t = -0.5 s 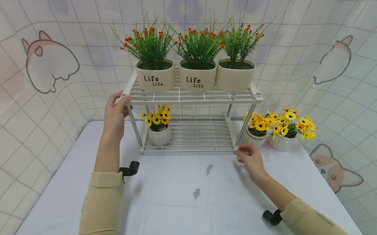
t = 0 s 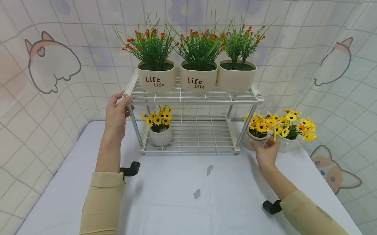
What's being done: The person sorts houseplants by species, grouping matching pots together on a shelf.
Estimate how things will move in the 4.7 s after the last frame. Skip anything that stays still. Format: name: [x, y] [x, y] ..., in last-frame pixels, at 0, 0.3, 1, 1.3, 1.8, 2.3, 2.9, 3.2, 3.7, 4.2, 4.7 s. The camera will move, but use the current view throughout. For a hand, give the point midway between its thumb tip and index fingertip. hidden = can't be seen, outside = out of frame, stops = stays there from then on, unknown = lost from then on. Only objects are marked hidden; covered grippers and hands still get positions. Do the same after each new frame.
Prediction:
white pot of yellow flowers: [257, 134] [258, 133] [259, 133] [260, 133] [264, 138] [259, 149] [234, 155] [217, 150] [204, 140] [196, 132] [192, 128]
right hand: [258, 138] [256, 133] [255, 131] [256, 132] [262, 136] [255, 146] [229, 151] [213, 147] [202, 138] [195, 132] [190, 127]

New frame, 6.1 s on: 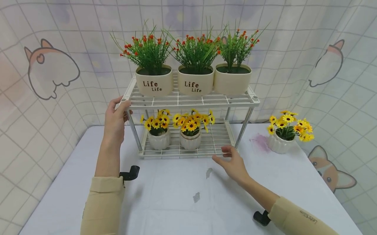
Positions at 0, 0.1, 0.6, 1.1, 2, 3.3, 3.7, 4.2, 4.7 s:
white pot of yellow flowers: [285, 134] [285, 134] [285, 134] [285, 134] [286, 134] [271, 148] [261, 154] [241, 153] [228, 143]
right hand: [216, 151] [221, 152] [253, 149] [279, 142] [283, 135] [271, 149] [260, 155] [240, 154] [227, 143]

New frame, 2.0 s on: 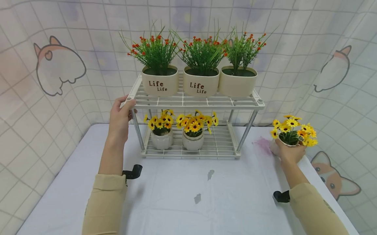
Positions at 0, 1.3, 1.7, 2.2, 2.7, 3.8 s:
white pot of yellow flowers: [289, 138] [275, 152] [265, 157] [244, 156] [232, 145] [223, 131]
right hand: [286, 139] [274, 152] [262, 158] [243, 157] [230, 145] [221, 128]

